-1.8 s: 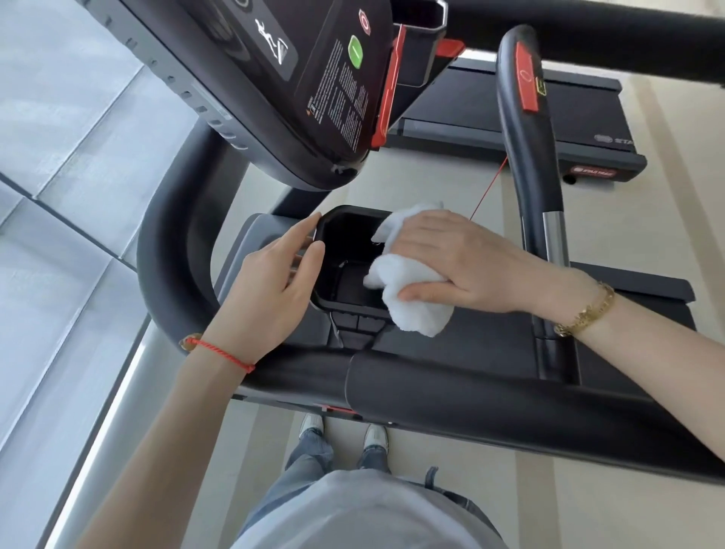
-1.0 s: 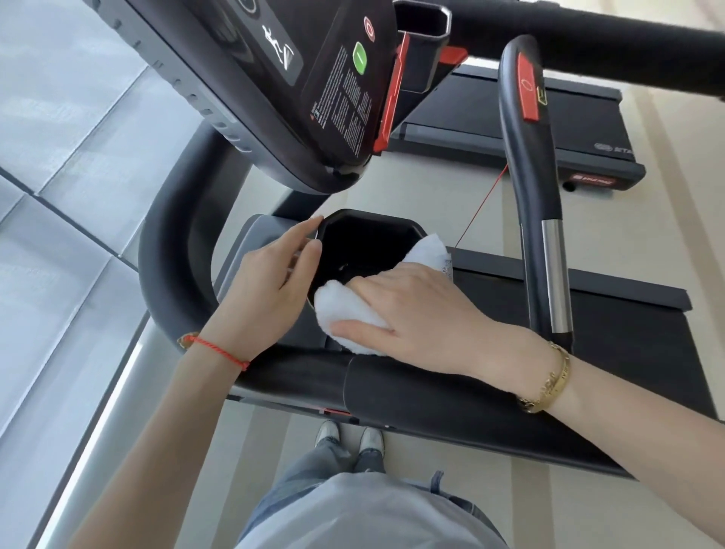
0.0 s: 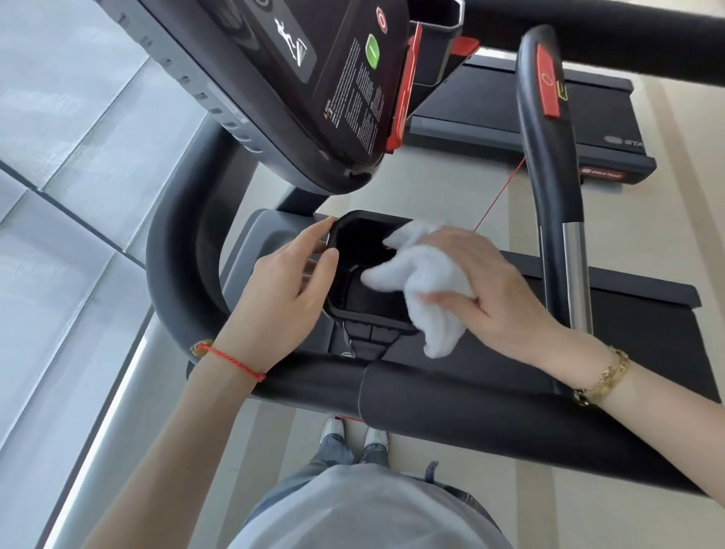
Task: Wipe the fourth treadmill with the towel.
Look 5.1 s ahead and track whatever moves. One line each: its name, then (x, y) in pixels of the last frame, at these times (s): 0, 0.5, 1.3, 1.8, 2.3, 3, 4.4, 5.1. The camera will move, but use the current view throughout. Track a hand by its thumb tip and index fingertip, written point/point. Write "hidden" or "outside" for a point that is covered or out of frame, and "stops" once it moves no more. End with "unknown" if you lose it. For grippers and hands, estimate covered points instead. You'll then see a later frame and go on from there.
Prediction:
white towel: (426, 281) (415, 268) (411, 256) (392, 244) (420, 291) (416, 372) outside outside
left hand: (330, 250)/(337, 216) (332, 252)/(337, 216) (334, 255)/(339, 216) (339, 255)/(340, 216) (328, 268)/(339, 237) (334, 340)/(355, 312) (618, 427)/(610, 414) outside
right hand: (428, 280)/(416, 251) (390, 250)/(388, 203) (385, 252)/(389, 207) (367, 238)/(375, 204) (407, 301)/(414, 247) (375, 432)/(377, 366) (668, 459)/(661, 413) outside

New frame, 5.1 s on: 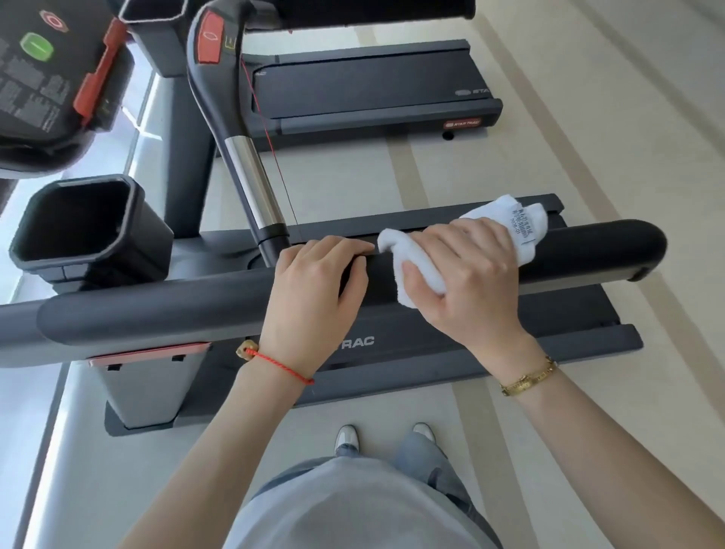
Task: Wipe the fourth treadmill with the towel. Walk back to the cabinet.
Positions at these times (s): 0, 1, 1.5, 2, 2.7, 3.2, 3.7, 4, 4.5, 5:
white towel: (453, 249) (628, 244) outside outside outside outside outside outside outside outside
left hand: (354, 258)/(368, 250) (550, 243)/(551, 234) (653, 264)/(657, 256) (698, 356)/(717, 355) outside outside outside outside outside outside
right hand: (413, 249)/(417, 241) (616, 255)/(610, 218) outside outside outside outside outside outside outside outside

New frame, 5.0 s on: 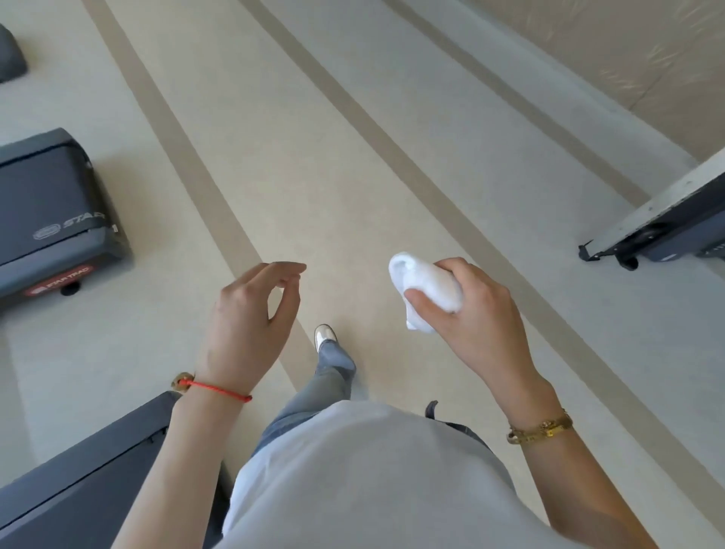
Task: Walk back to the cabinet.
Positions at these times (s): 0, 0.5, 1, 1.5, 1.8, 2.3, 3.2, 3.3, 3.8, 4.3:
white towel: (426, 289) (314, 73) outside outside outside outside outside outside outside outside
left hand: (284, 284)/(301, 273) (216, 77)/(227, 71) outside outside outside outside outside outside outside outside
right hand: (411, 292)/(434, 283) (303, 72)/(322, 74) outside outside outside outside outside outside outside outside

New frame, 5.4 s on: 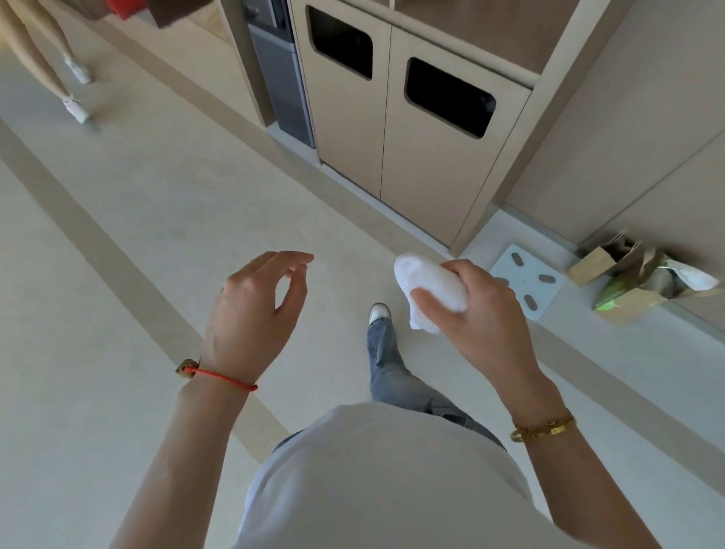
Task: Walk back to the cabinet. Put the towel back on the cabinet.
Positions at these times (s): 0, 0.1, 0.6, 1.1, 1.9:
white towel: (431, 290) (425, 246) (445, 59) outside (506, 23)
left hand: (296, 272)/(308, 259) (302, 222)/(313, 212) (355, 34)/(364, 32) outside outside
right hand: (414, 296)/(439, 273) (410, 247)/(432, 234) (434, 54)/(452, 56) outside (488, 23)/(508, 26)

